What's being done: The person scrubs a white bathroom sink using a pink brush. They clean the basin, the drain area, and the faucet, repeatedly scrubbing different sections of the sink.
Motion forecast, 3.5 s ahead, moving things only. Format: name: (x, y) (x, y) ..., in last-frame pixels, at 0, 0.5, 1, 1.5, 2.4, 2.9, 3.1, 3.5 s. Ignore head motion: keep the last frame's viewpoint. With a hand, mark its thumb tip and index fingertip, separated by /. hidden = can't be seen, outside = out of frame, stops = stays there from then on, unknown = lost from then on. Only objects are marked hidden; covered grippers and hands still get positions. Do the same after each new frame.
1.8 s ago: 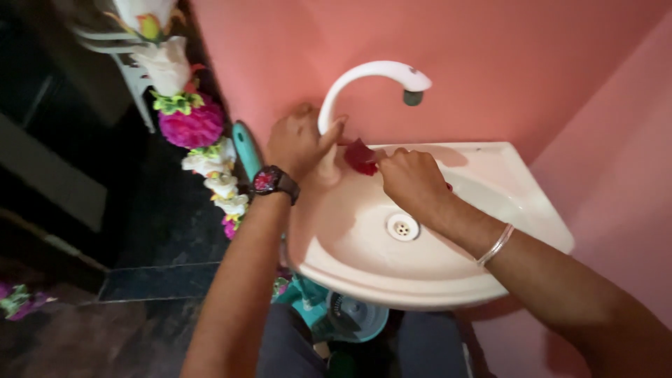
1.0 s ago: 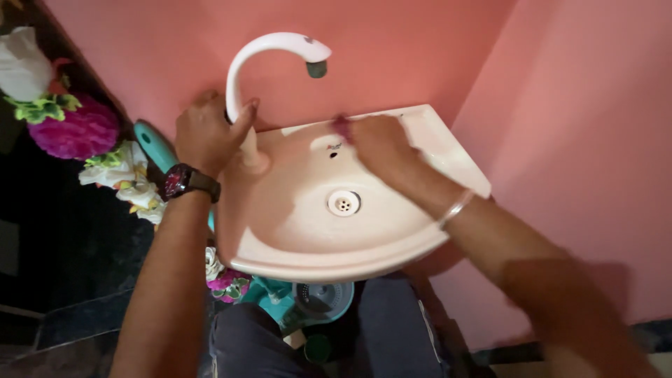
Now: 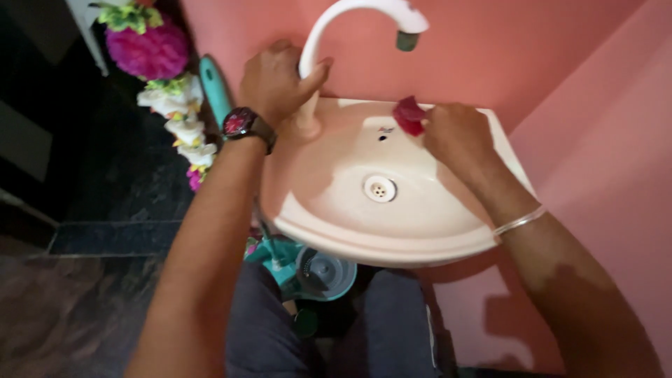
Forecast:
pink scrub brush: (412, 117) (364, 111) (307, 151) (290, 185) (302, 207) (289, 201) (309, 213) (309, 215)
right hand: (430, 128)/(436, 128) (382, 127)/(388, 124) (330, 160)/(335, 153) (324, 182)/(317, 174) (337, 207)/(322, 194) (326, 206)/(319, 193) (347, 224)/(339, 206) (339, 228)/(333, 205)

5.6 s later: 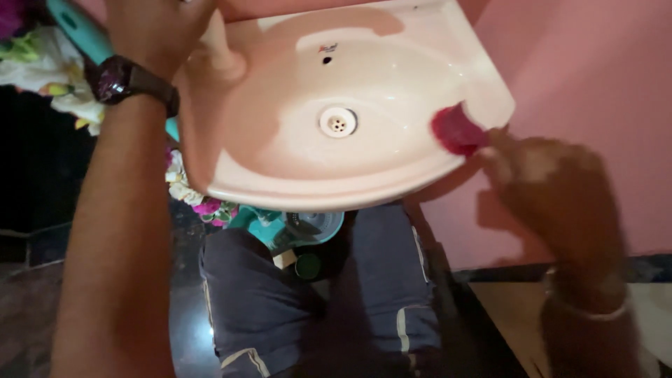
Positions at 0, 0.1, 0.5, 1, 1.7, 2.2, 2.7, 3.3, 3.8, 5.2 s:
pink scrub brush: (461, 132) (426, 151) (366, 163) (343, 154) (315, 93) (303, 119) (398, 140) (371, 127) (479, 107) (487, 96)
right hand: (501, 146)/(515, 144) (466, 164)/(487, 143) (398, 206)/(395, 162) (355, 239)/(371, 176) (297, 285)/(293, 221) (363, 237)/(354, 222) (373, 245)/(363, 230) (405, 233)/(395, 218) (429, 229)/(421, 208) (479, 198)/(502, 161)

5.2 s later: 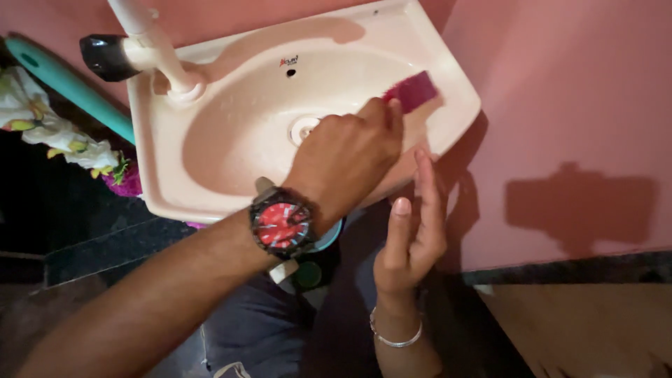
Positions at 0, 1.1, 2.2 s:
pink scrub brush: (411, 93) (406, 1) (357, 147)
left hand: (376, 143)/(376, 117) (394, 24)/(396, 20) (358, 242)/(338, 172)
right hand: (404, 201)/(425, 160) (420, 200)/(425, 171) (371, 238)/(370, 196)

